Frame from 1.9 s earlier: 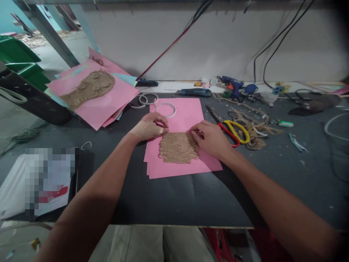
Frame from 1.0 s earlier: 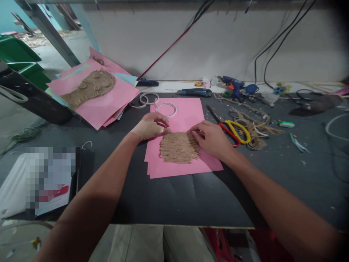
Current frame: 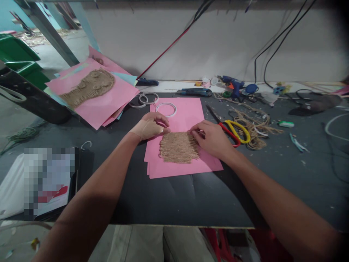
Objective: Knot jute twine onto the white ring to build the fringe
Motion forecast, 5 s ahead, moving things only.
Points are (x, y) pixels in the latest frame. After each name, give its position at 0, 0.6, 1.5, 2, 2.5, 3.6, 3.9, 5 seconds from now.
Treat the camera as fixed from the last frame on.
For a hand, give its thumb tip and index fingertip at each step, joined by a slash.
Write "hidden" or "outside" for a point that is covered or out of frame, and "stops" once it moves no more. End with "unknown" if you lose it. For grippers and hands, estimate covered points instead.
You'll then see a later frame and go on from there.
red and yellow scissors: (230, 129) (230, 129) (230, 129) (230, 129) (230, 129) (230, 129) (230, 129) (219, 120)
jute twine strand: (179, 132) (178, 132) (179, 132) (179, 132) (184, 131) (185, 132) (185, 132) (196, 133)
left hand: (168, 131)/(168, 127) (168, 131)/(168, 127) (168, 131)/(168, 128) (169, 131)/(168, 127) (185, 131)/(184, 128) (184, 130)/(184, 132) (184, 130)/(184, 132) (179, 128)/(180, 130)
right hand: (194, 132)/(190, 134) (191, 130)/(190, 132) (190, 132)/(191, 134) (190, 131)/(192, 133) (191, 131)/(191, 133) (188, 132)/(188, 134) (188, 133)/(189, 134) (216, 121)/(220, 121)

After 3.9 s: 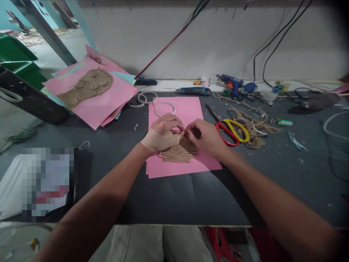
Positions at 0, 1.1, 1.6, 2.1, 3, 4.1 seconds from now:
red and yellow scissors: (228, 128) (218, 119) (228, 111) (244, 98) (201, 138) (199, 138)
jute twine strand: (184, 132) (195, 133) (195, 131) (195, 128) (190, 118) (189, 119)
left hand: (182, 130)/(183, 132) (178, 127)/(179, 130) (176, 126)/(177, 128) (173, 123)/(175, 125) (166, 116)/(167, 118) (168, 117)/(171, 119)
right hand: (187, 132)/(187, 133) (215, 120)/(219, 120) unknown

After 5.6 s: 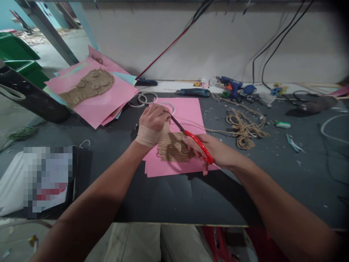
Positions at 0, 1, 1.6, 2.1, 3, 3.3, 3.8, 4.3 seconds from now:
red and yellow scissors: (192, 138) (207, 113) (213, 116) (217, 108) (203, 114) (206, 114) stops
jute twine strand: (188, 122) (186, 119) (183, 117) (184, 117) (184, 117) (184, 118) (179, 126) (186, 121)
left hand: (168, 117)/(171, 120) (167, 118)/(170, 120) (165, 108)/(163, 109) (167, 109)/(164, 114) (171, 113)/(167, 117) (172, 115)/(169, 118) (173, 116)/(170, 120) (173, 118)/(170, 120)
right hand: (182, 142)/(188, 150) (207, 121)/(212, 121) (214, 119)/(216, 110) (217, 115)/(220, 105) (205, 118)/(201, 114) (196, 125)/(190, 127) (192, 128)/(195, 122) (203, 119)/(199, 119)

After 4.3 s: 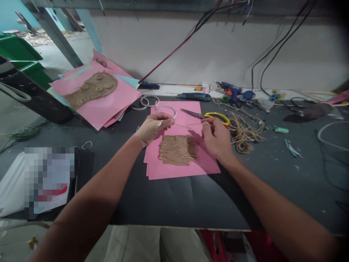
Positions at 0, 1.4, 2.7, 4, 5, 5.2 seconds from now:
left hand: (175, 121)/(172, 123) (186, 134)/(183, 132) (188, 133)/(187, 131) (182, 122)/(180, 127) (179, 120)/(177, 123) (177, 121)/(176, 123)
right hand: (204, 123)/(201, 123) (188, 137)/(183, 136) (186, 138)/(184, 141) (190, 131)/(190, 133) (192, 130)/(193, 135) (193, 130)/(193, 135)

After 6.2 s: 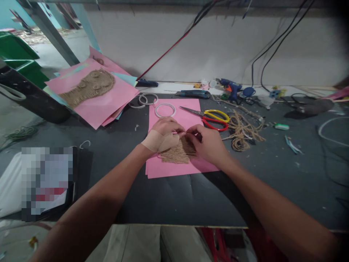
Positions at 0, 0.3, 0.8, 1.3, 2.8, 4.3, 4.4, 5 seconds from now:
red and yellow scissors: (209, 117) (209, 117) (209, 117) (209, 117) (204, 117) hidden (258, 104) (264, 108)
jute twine strand: (184, 132) (190, 126) (189, 120) (196, 114) (190, 129) (193, 135) (193, 136) (193, 132)
tangled bundle of jute twine: (244, 131) (244, 131) (244, 131) (255, 143) (262, 141) stops
left hand: (183, 133)/(185, 136) (176, 129)/(177, 129) (170, 118)/(171, 119) (155, 107)/(155, 107) (173, 128)/(173, 129) (173, 128)/(173, 129) (173, 127)/(173, 129) (172, 125)/(172, 126)
right hand: (188, 134)/(186, 135) (204, 124)/(203, 122) (204, 130)/(213, 135) (236, 127)/(244, 130) (203, 126)/(211, 135) unknown

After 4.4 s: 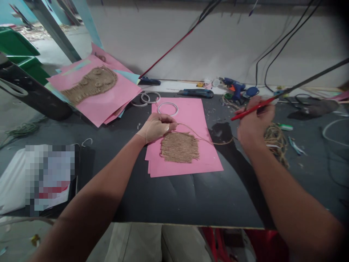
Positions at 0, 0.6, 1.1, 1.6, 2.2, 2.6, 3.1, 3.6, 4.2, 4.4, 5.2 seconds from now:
red and yellow scissors: (267, 103) (276, 107) (212, 135) (213, 140) (208, 139) (204, 137) stops
jute twine strand: (197, 135) (197, 131) (188, 120) (191, 121) (190, 117) (192, 109) stops
left hand: (176, 126)/(176, 128) (175, 124)/(175, 125) (174, 122)/(175, 123) (174, 118)/(173, 120) (172, 112)/(171, 115) (171, 112)/(171, 116) (174, 114)/(173, 117) stops
right hand: (256, 95)/(258, 103) (282, 90)/(262, 104) (216, 131)/(205, 143) (220, 138)/(206, 150) (204, 146)/(203, 151) (195, 147)/(204, 147) (196, 147)/(205, 148) (194, 144)/(208, 148) (193, 140)/(204, 147) stops

